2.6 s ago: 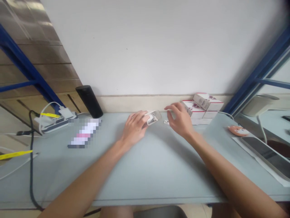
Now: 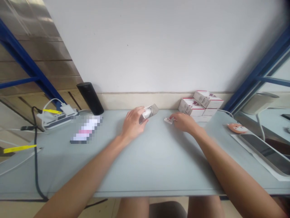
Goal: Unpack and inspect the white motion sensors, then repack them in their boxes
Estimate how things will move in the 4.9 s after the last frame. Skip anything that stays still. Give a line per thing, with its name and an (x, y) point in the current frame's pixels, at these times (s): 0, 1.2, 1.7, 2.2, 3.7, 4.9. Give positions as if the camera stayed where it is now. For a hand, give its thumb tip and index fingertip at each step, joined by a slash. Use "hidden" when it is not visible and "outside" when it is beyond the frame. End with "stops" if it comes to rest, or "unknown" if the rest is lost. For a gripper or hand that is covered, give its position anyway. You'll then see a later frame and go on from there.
white and red cardboard box: (147, 113) (154, 115) (153, 114) (152, 113) (149, 115) (151, 118)
white motion sensor: hidden hidden hidden hidden (156, 114) (162, 112)
clear plastic bag: hidden (164, 112) (163, 113) hidden (158, 113) (165, 111)
left hand: (146, 119)/(145, 111) (145, 121)/(154, 117) (146, 121)/(154, 117) (146, 122)/(154, 117) (146, 122)/(153, 115) (148, 121)/(155, 110)
right hand: (176, 120)/(170, 118) (172, 109)/(167, 111) (168, 111)/(164, 113) (159, 118)/(154, 117) (162, 116)/(160, 111) (171, 106)/(169, 109)

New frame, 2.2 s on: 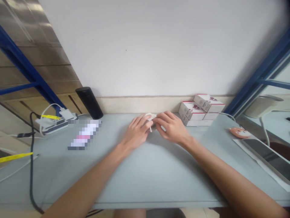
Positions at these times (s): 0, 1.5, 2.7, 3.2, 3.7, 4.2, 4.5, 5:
white and red cardboard box: (150, 120) (148, 122) (149, 125) (149, 123) (144, 128) (136, 128) stops
white motion sensor: hidden (155, 120) (162, 117) (176, 109) (171, 112) (156, 124) (160, 129) (149, 124)
clear plastic bag: hidden (157, 118) (164, 116) (177, 109) (172, 112) (159, 121) (174, 112) hidden
left hand: (146, 127)/(153, 123) (145, 127)/(152, 120) (147, 127)/(154, 115) (145, 125)/(147, 108) (145, 126)/(147, 122) (159, 128)/(158, 123) (155, 126)/(159, 125) (144, 119)/(154, 118)
right hand: (158, 123)/(154, 122) (162, 121)/(159, 116) (171, 111)/(168, 114) (182, 109)/(181, 108) (178, 110)/(177, 111) (166, 114)/(165, 117) (183, 103)/(181, 105) (168, 125)/(162, 120)

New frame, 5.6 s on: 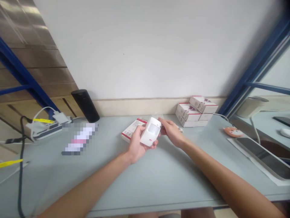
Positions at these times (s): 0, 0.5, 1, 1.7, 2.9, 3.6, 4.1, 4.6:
white motion sensor: (151, 132) (155, 138) (156, 137) (159, 137) (156, 138) (152, 133) (149, 131) (149, 131)
left hand: (147, 127)/(157, 127) (151, 132)/(156, 132) (152, 132)/(160, 134) (155, 131)/(162, 132) (151, 136)/(158, 136) (148, 130)/(156, 131) (146, 129)/(154, 129) (145, 129)/(150, 128)
right hand: (157, 118)/(161, 128) (178, 104)/(173, 108) (202, 92)/(192, 99) (223, 88)/(211, 96) (203, 95)/(201, 104) (168, 116)/(169, 120) (161, 121)/(159, 120) (171, 110)/(168, 114)

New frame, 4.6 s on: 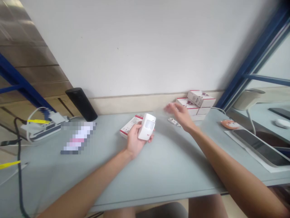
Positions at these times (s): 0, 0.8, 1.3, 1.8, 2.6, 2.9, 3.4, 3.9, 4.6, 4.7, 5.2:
white motion sensor: (147, 127) (150, 132) (152, 131) (151, 129) (153, 124) (154, 123) (156, 125) (155, 126) (148, 119) (144, 118) (144, 119)
clear plastic bag: hidden (166, 115) (164, 116) (160, 114) (153, 114) (153, 117) (156, 122) (155, 123) (146, 118) stops
left hand: (143, 125)/(148, 124) (145, 127)/(155, 129) (146, 126)/(156, 120) (146, 125)/(153, 119) (149, 126)/(149, 123) (153, 126)/(150, 119) (156, 132)/(153, 123) (157, 135)/(154, 126) (146, 118)/(146, 114) stops
right hand: (168, 105)/(166, 110) (172, 105)/(168, 107) (170, 108)/(167, 110) (175, 100)/(162, 107) (156, 124)/(152, 117) (156, 133)/(151, 124) (159, 137)/(157, 132) (156, 139)/(150, 129) (157, 124)/(161, 125) (159, 117)/(165, 122) (158, 113)/(157, 116)

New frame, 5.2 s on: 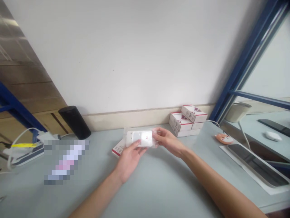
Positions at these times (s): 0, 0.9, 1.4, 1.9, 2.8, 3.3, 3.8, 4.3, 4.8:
white and red cardboard box: (121, 147) (121, 147) (121, 147) (121, 147) (121, 147) (129, 139) (142, 143) (142, 141) (143, 145)
white motion sensor: (140, 139) (144, 136) (145, 141) (147, 146) (140, 138) (147, 131) (154, 128) (152, 125) (150, 127)
clear plastic bag: (140, 137) (144, 134) (146, 141) (147, 147) (140, 137) (146, 130) (154, 125) (152, 122) (151, 124)
left hand: (140, 140)/(142, 134) (141, 144)/(137, 134) (144, 145)/(142, 139) (139, 138)/(145, 137) (131, 131)/(139, 141) (132, 136)/(128, 130) (143, 153)/(146, 140) (142, 149)/(145, 138) (146, 155)/(146, 142)
right hand: (153, 133)/(152, 134) (156, 131)/(153, 130) (155, 133)/(154, 135) (155, 133)/(154, 129) (151, 137)/(152, 128) (150, 138)/(150, 128) (152, 135)/(157, 127) (154, 132)/(161, 134) (152, 137)/(160, 139)

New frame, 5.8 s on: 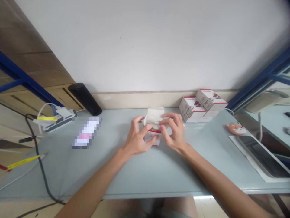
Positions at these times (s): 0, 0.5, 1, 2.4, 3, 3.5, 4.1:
white and red cardboard box: (153, 134) (156, 134) (153, 131) (147, 138) (149, 135) (148, 136) (147, 136)
white mounting bracket plate: hidden (179, 122) (175, 119) (149, 127) (153, 123) hidden hidden
left hand: (155, 136)/(154, 127) (152, 134)/(155, 131) (150, 130)/(143, 124) (149, 131)/(150, 122) (149, 129)/(153, 124) (150, 132)/(154, 127) (150, 131)/(151, 123)
right hand: (162, 126)/(161, 123) (162, 129)/(156, 128) (175, 120)/(173, 117) (164, 124)/(153, 123) (180, 127)/(178, 127) (158, 125)/(158, 125) (162, 116)/(159, 115)

